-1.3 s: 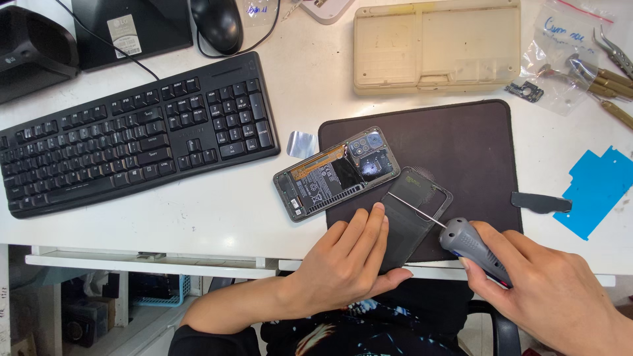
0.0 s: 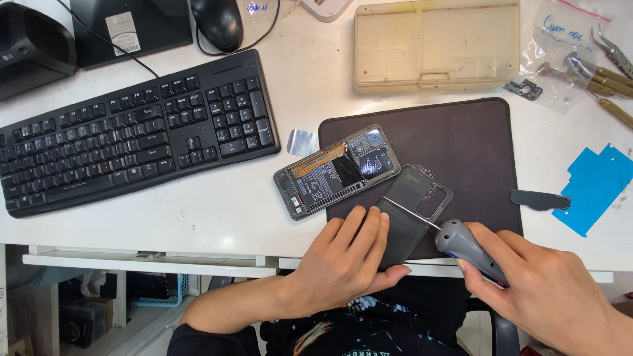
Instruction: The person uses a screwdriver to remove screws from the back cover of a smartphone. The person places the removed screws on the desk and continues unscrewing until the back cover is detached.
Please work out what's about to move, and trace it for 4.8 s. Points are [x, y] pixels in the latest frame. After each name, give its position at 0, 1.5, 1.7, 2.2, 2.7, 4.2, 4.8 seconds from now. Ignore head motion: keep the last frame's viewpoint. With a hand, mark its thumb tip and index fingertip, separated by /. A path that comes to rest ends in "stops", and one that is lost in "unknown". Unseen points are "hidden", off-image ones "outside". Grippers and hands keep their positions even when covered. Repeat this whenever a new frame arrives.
gray electric screwdriver: [467, 248] [505, 284] [500, 275] [463, 261] stops
dark phone back cover: [404, 218] [395, 217] [395, 217] [411, 212] stops
left hand: [405, 272]/[379, 220] [219, 225]/[226, 211] [213, 202]/[216, 183] [373, 272]/[381, 248] [384, 267]/[384, 248] [375, 266]/[381, 252] [378, 267]/[382, 254]
right hand: [465, 273]/[474, 228] [504, 301]/[503, 260] [492, 290]/[501, 254] [466, 287]/[470, 238] stops

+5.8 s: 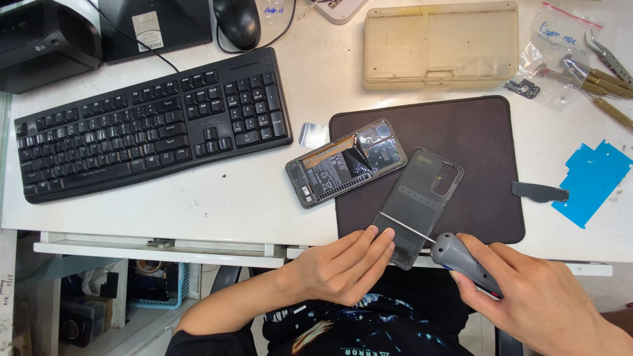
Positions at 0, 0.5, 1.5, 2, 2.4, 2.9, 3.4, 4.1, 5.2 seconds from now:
gray electric screwdriver: [461, 260] [460, 264] [458, 263] [458, 263] [459, 265] [457, 265] [456, 265] [454, 265] [454, 271]
right hand: [463, 284]/[464, 238] [461, 287]/[461, 241] [460, 288]/[460, 240] [459, 287]/[459, 241] [459, 288]/[457, 243] [459, 289]/[458, 247] [454, 288]/[455, 243] [456, 289]/[452, 243] [458, 294]/[454, 248]

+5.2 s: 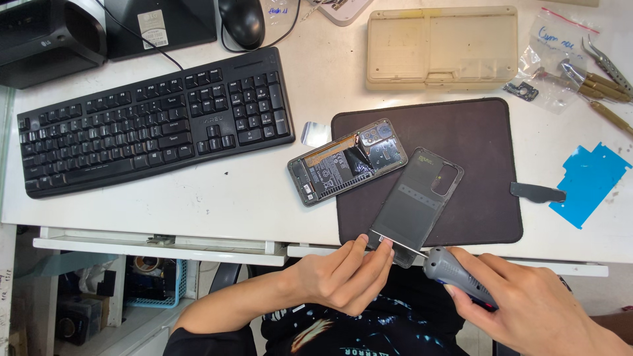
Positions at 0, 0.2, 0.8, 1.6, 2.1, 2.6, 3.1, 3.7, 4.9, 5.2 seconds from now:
gray electric screwdriver: [453, 273] [455, 271] [453, 271] [454, 269] [471, 271] [441, 280] [497, 264] [498, 254] [506, 241] [484, 256]
dark phone back cover: [414, 208] [414, 208] [413, 206] [414, 205] [421, 196] [420, 192] [420, 192] [420, 192] [425, 206] [419, 208]
left hand: [374, 250]/[386, 248] [374, 250]/[386, 249] [374, 249]/[385, 247] [374, 253]/[384, 248] [382, 263]/[376, 239] [370, 237]/[381, 238] [199, 183]/[201, 169] [271, 208]/[271, 198] [407, 261]/[398, 187] [405, 262]/[395, 195]
right hand: [457, 295]/[453, 250] [458, 294]/[455, 249] [457, 293]/[453, 250] [452, 290]/[453, 247] [471, 290]/[470, 248] [446, 297]/[435, 263] [505, 278]/[490, 250] [494, 271]/[505, 235] [495, 253]/[510, 217] [479, 275]/[490, 229]

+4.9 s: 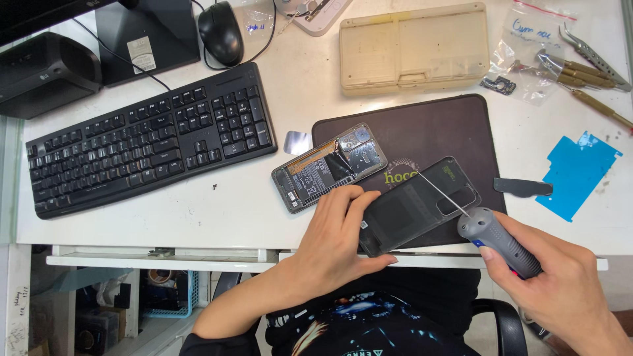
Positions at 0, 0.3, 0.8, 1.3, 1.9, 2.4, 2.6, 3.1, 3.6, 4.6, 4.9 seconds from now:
gray electric screwdriver: [493, 238] [472, 255] [458, 250] [456, 253] [486, 247] [537, 252] [520, 254] [482, 226] [463, 225] stops
dark phone back cover: [415, 207] [410, 209] [414, 205] [415, 207] [410, 208] [409, 211] [404, 208] [436, 214] [438, 214] stops
left hand: [391, 264]/[375, 191] [389, 265]/[374, 199] [395, 266]/[370, 203] [394, 266]/[371, 204] [389, 260]/[368, 203] [383, 260]/[368, 195] [380, 257]/[367, 191] [382, 246]/[373, 214] stops
right hand: [482, 251]/[495, 214] [468, 275]/[477, 228] [456, 272]/[466, 225] [454, 275]/[462, 228] [481, 262]/[498, 220] [521, 267]/[546, 232] [513, 270]/[526, 226] [487, 250]/[478, 199] [470, 249]/[466, 201] stops

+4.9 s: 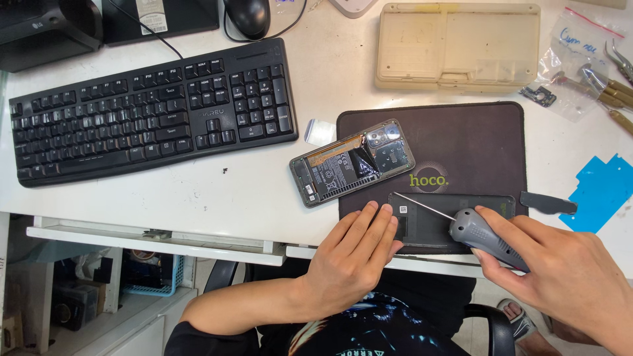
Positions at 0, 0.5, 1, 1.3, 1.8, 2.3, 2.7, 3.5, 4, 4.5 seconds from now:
gray electric screwdriver: [481, 234] [477, 236] [474, 241] [477, 239] [482, 240] [477, 239] [475, 240] [482, 241] [490, 269] [444, 297]
left hand: [399, 247]/[392, 219] [398, 248]/[391, 221] [398, 247]/[391, 220] [398, 249]/[391, 221] [398, 250]/[391, 220] [398, 248]/[391, 220] [398, 249]/[391, 220] [399, 251]/[391, 221] [400, 249]/[402, 214] [379, 248]/[387, 249]
right hand: [478, 258]/[480, 209] [479, 262]/[479, 212] [477, 268]/[477, 217] [478, 265]/[480, 215] [479, 264]/[483, 214] [475, 264]/[479, 213] [475, 266]/[480, 217] [481, 266]/[486, 215] [485, 288]/[490, 244] [465, 312]/[431, 287]

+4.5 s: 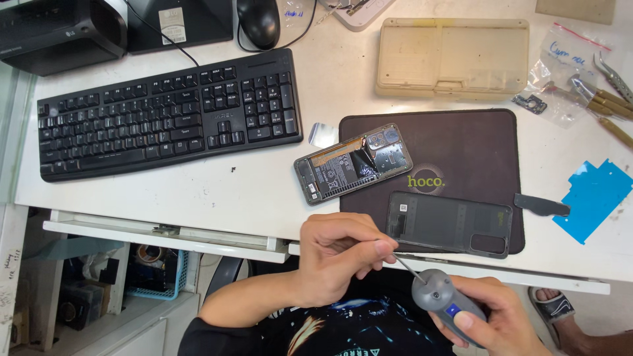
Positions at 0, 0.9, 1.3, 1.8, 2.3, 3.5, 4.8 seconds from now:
gray electric screwdriver: [443, 300] [520, 268] [492, 241] [484, 238] [485, 239] [485, 246] [488, 244]
left hand: [379, 246]/[387, 247] [300, 222]/[299, 191] [405, 254]/[393, 173] [404, 255]/[392, 173] [403, 256]/[394, 177] [404, 257]/[395, 178] [405, 244]/[396, 170]
right hand: [463, 314]/[431, 291] [510, 288]/[516, 241] [494, 267]/[487, 213] [493, 264]/[480, 213] [493, 264]/[483, 216] stops

